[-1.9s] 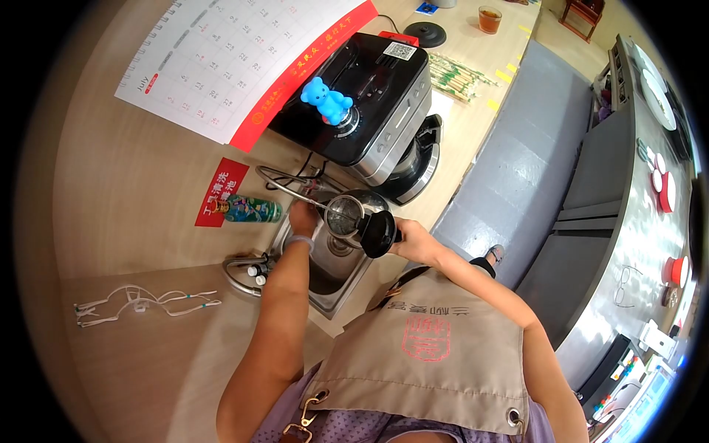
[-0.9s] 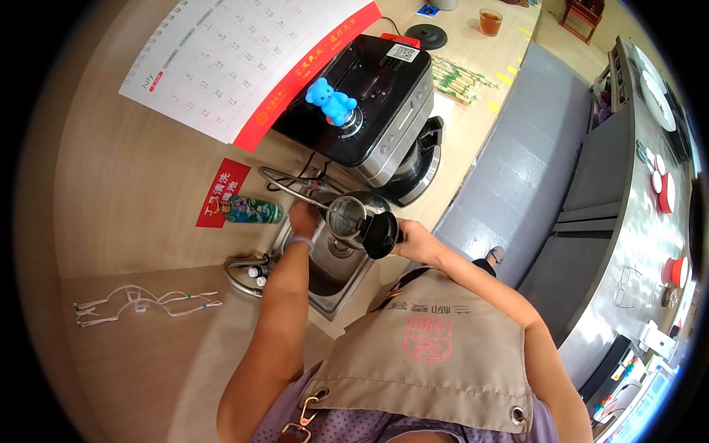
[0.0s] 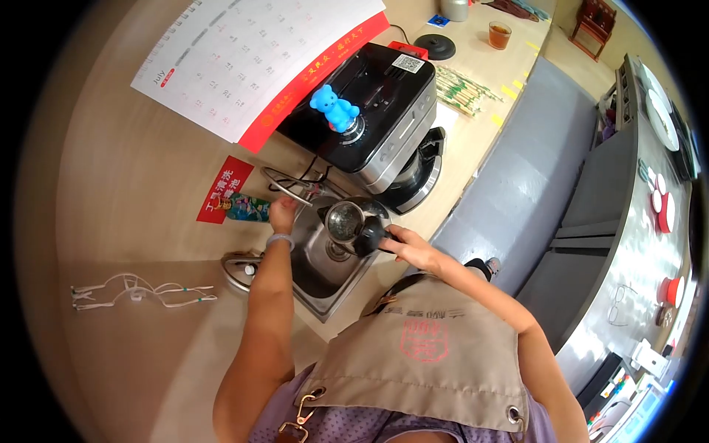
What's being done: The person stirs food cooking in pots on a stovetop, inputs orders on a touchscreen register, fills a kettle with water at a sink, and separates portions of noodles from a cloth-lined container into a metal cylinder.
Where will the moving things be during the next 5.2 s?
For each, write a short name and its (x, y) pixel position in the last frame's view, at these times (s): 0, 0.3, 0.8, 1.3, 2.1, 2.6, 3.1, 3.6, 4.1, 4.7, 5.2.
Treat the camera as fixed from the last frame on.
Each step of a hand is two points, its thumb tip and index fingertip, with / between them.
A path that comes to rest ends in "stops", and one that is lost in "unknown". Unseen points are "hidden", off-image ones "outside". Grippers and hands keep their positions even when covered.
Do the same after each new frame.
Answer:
steel electric kettle: (357, 225) (372, 233) (493, 168) (481, 28) (439, 30) stops
left hand: (297, 199)/(293, 199) (291, 227)/(300, 232) (366, 267)/(373, 267) (469, 254)/(473, 256) (578, 192)/(576, 190) (588, 191)/(584, 190) (602, 244)/(597, 249) (639, 259)/(638, 254) (544, 243)/(540, 243) (550, 246)/(549, 246) (529, 222)/(528, 221)
right hand: (376, 241)/(378, 236) (397, 237)/(398, 234) (529, 146)/(523, 161) (505, 23)/(502, 24) (452, 11)/(449, 11) (460, 33)/(454, 39) (531, 184)/(525, 194) outside unknown

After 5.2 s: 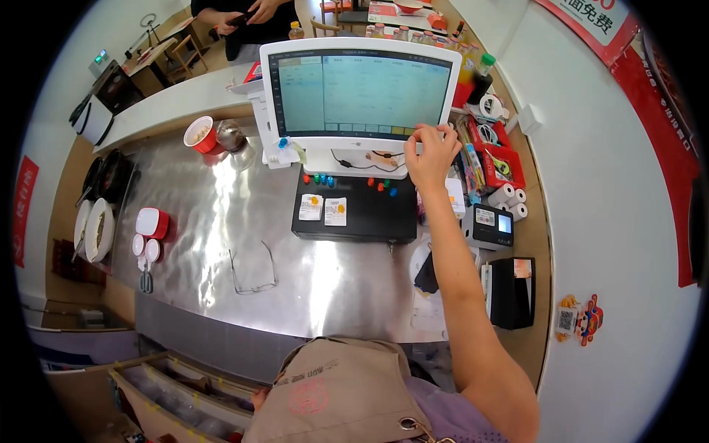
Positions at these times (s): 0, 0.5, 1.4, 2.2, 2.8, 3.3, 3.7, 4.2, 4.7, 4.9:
eyeglasses: (254, 277) (254, 277) (254, 277) (256, 283) (165, 308) (56, 322) hidden hidden hidden hidden
left hand: (268, 387)/(268, 388) (263, 382)/(265, 385) (264, 385)/(267, 386) (229, 285)/(231, 285) (155, 320)/(154, 317) (58, 336)/(55, 338) unknown
right hand: (415, 137)/(418, 137) (416, 118)/(421, 119) (387, 163)/(391, 160) (274, 275)/(278, 278) (176, 296)/(178, 293) (57, 301)/(56, 297) unknown

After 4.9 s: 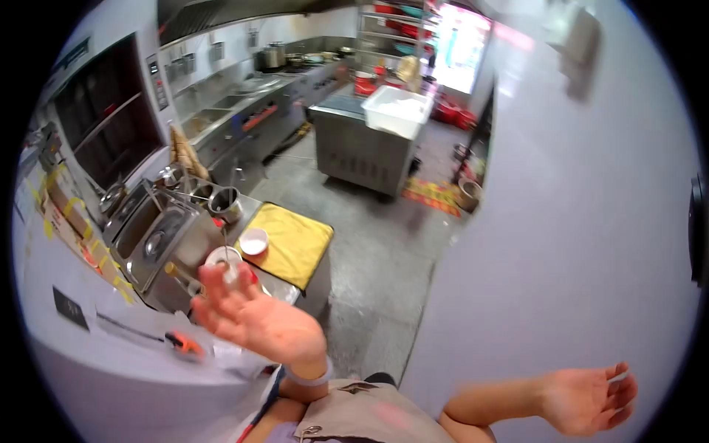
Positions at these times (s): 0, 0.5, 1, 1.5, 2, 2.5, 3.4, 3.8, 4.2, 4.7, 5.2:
metal noodle strainer with wooden handle: hidden (188, 135) (188, 135) (188, 135) (188, 135) (184, 131) (182, 128) (182, 120) (185, 115) (185, 115) hidden
metal noodle strainer with wooden handle: hidden (203, 127) (203, 127) (203, 127) (203, 122) (197, 128) (190, 122) (190, 116) (195, 109) (195, 109) hidden
metal noodle strainer with wooden handle: (217, 51) (217, 51) (217, 51) (217, 51) (217, 51) (217, 51) (217, 51) (217, 51) (221, 33) (228, 27) (269, 50)
left hand: (229, 332)/(193, 290) (298, 129)/(281, 122) (262, 101)/(254, 101) (214, 107)/(215, 112) (181, 122)/(173, 120) (180, 125)/(178, 126) (177, 125)/(172, 124) (179, 120)/(173, 119) (186, 115)/(183, 116) (199, 89)/(196, 93) (250, 56)/(249, 52)
right hand: (606, 424)/(630, 399) (406, 93)/(405, 90) (327, 85)/(325, 84) (252, 88)/(251, 88) (195, 118)/(194, 109) (193, 127)/(191, 127) (188, 119)/(185, 119) (188, 112)/(186, 113) (217, 47)/(217, 41) (223, 42)/(222, 41) (270, 59)/(269, 57)

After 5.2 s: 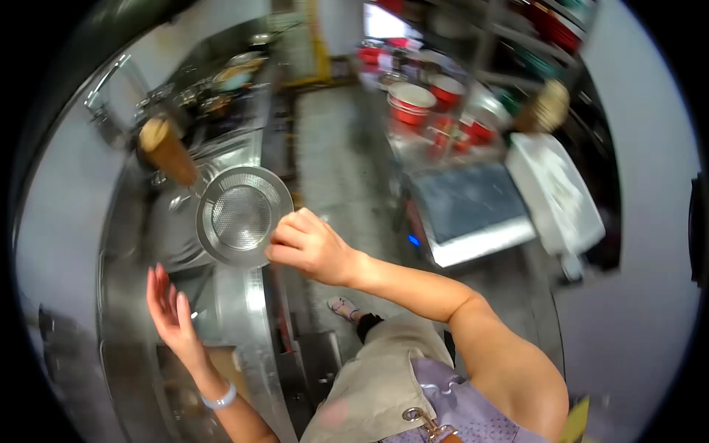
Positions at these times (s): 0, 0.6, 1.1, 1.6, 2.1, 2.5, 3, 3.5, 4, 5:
metal noodle strainer with wooden handle: (244, 216) (526, 214) (501, 188) stops
white cloth: (563, 197) (563, 197) (569, 198) (575, 191) (589, 203) (587, 202) (581, 206) (585, 201) (584, 201) (573, 203)
bundle of yellow noodles: hidden hidden hidden hidden (604, 192) (604, 192) (576, 215) (583, 213) (588, 163) (516, 180)
left hand: (179, 291)/(151, 267) (538, 189)/(531, 178) (505, 164)/(493, 150) (570, 199)/(568, 187) (610, 224)/(605, 225) (582, 219)/(578, 204) (578, 246)/(571, 239) (579, 240)/(575, 228) (582, 243)/(574, 229) (566, 247)/(557, 236)
right hand: (285, 251)/(278, 249) (575, 247)/(579, 230) (576, 193)/(576, 184) (576, 200)/(575, 184) (607, 203)/(604, 201) (590, 234)/(582, 227) (567, 221)/(561, 219) (586, 216)/(582, 206) (598, 158)/(594, 151) (519, 174)/(505, 167)

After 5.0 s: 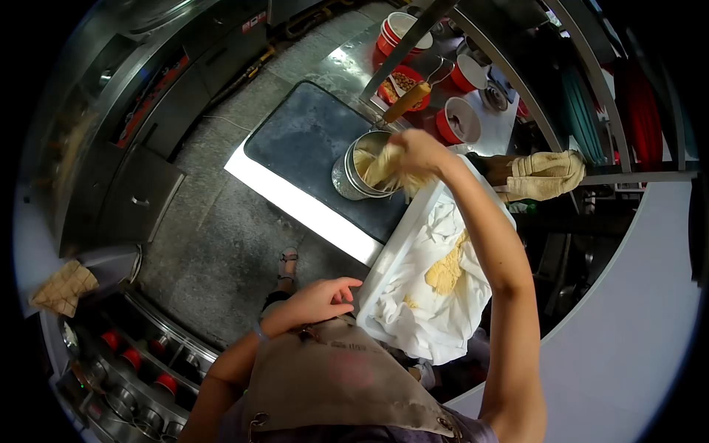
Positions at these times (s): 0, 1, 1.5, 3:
white cloth: (430, 279) (446, 283) (466, 303) (453, 297)
bundle of yellow noodles: (390, 166) (367, 167) stops
bundle of yellow noodles: (410, 300) (410, 300) (410, 309) (423, 165)
left hand: (350, 308)/(359, 282) (399, 317)/(418, 311) (420, 359)/(429, 356) (393, 329)/(409, 318)
right hand: (394, 158)/(387, 135) (437, 279)/(436, 276) (414, 321)/(416, 290) (435, 176)/(439, 149)

